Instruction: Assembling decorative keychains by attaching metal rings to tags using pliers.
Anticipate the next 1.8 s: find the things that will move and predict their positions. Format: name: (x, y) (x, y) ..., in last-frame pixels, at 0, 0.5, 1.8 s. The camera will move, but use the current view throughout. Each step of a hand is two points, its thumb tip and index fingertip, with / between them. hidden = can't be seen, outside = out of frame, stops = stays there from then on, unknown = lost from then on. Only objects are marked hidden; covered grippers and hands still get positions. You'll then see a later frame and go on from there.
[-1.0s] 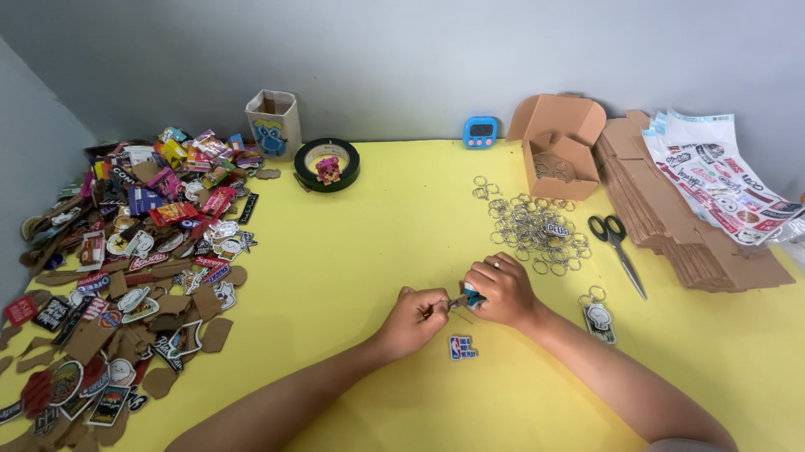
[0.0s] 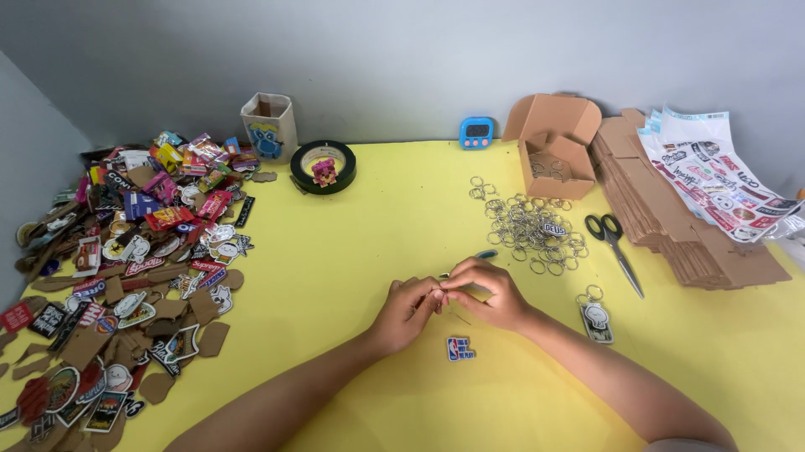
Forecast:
left hand: (440, 292)/(442, 307) (440, 291)/(427, 285) (438, 288)/(438, 282)

